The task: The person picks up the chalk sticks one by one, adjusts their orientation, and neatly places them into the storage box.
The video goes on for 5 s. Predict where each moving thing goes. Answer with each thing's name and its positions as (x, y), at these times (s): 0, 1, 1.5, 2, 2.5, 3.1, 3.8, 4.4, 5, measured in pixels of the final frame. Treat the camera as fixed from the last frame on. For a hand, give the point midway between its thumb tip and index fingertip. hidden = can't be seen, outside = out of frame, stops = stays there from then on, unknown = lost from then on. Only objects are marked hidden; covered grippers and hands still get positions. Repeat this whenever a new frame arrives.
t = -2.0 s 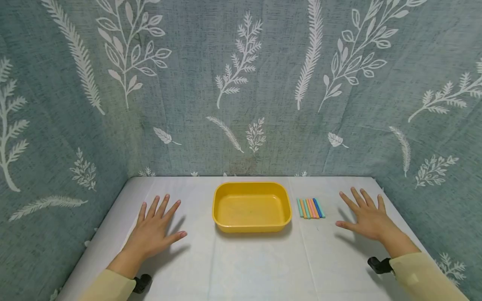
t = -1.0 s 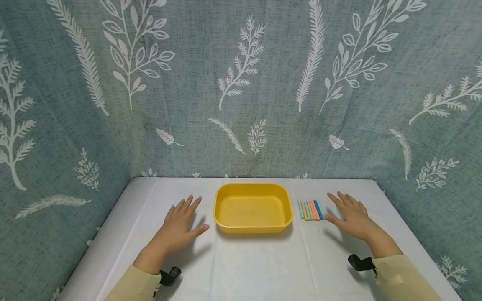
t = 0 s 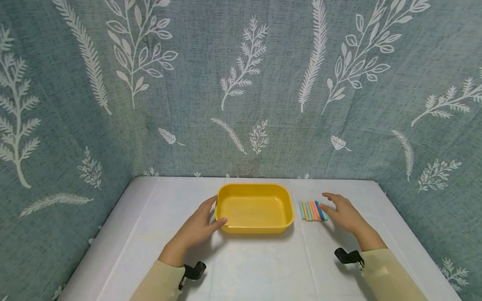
mint green chalk stick: (324, 212) (324, 212) (324, 212) (324, 211) (324, 211) (321, 208) (316, 201) (302, 193) (283, 191)
right hand: (313, 198) (311, 202) (313, 205) (314, 207) (315, 205) (312, 202) (307, 194) (295, 186) (275, 184)

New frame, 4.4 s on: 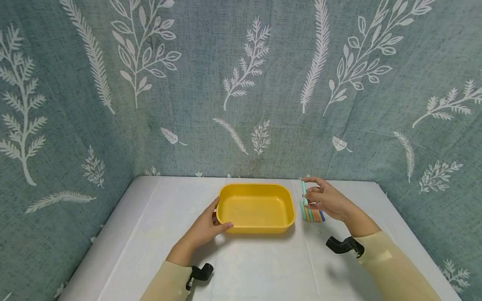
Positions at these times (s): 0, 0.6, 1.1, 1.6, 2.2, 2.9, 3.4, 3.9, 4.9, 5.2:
mint green chalk stick: (304, 193) (284, 191) (268, 196) (255, 197) (242, 201) (240, 207) (240, 210) (239, 212) (227, 211) (227, 211)
right hand: (296, 186) (276, 184) (260, 190) (247, 192) (235, 197) (233, 203) (233, 206) (232, 207) (235, 207) (238, 204)

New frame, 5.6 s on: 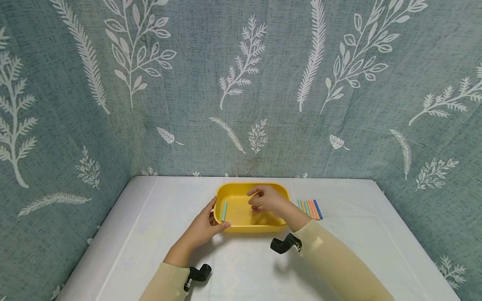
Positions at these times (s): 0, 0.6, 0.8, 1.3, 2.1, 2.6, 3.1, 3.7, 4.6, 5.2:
right hand: (242, 199) (255, 194) (262, 193) (280, 194) (306, 197) (311, 199) stops

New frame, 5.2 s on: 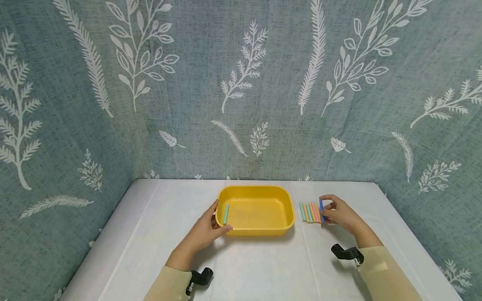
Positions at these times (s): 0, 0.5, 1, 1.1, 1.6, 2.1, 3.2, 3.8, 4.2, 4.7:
blue chalk stick: (322, 211) (319, 205) (310, 198) (307, 196) (288, 196) (272, 198) (245, 204) (241, 209) (239, 212) (238, 213)
right hand: (313, 204) (311, 197) (303, 191) (299, 190) (280, 189) (264, 191) (237, 198) (233, 205) (231, 207) (230, 208)

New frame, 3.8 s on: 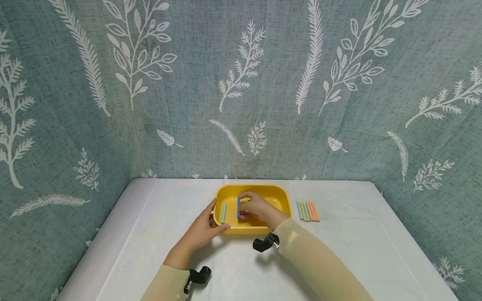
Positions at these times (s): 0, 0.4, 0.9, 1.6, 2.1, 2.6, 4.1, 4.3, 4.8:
blue chalk stick: (239, 208) (237, 211) (236, 212) (226, 214) stops
right hand: (231, 204) (229, 206) (228, 207) (229, 206) (235, 202) (247, 194) (302, 196) (305, 198) (308, 204)

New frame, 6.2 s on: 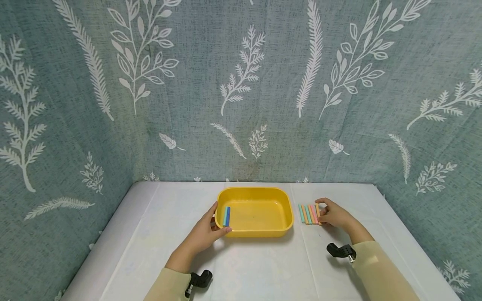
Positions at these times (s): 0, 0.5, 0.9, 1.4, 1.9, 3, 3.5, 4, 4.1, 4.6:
pale orange chalk stick: (319, 213) (318, 212) (317, 206) (306, 200) (292, 195) (253, 201) (244, 207) (239, 212) stops
right hand: (309, 210) (309, 207) (307, 201) (298, 194) (284, 189) (246, 197) (237, 203) (233, 209) stops

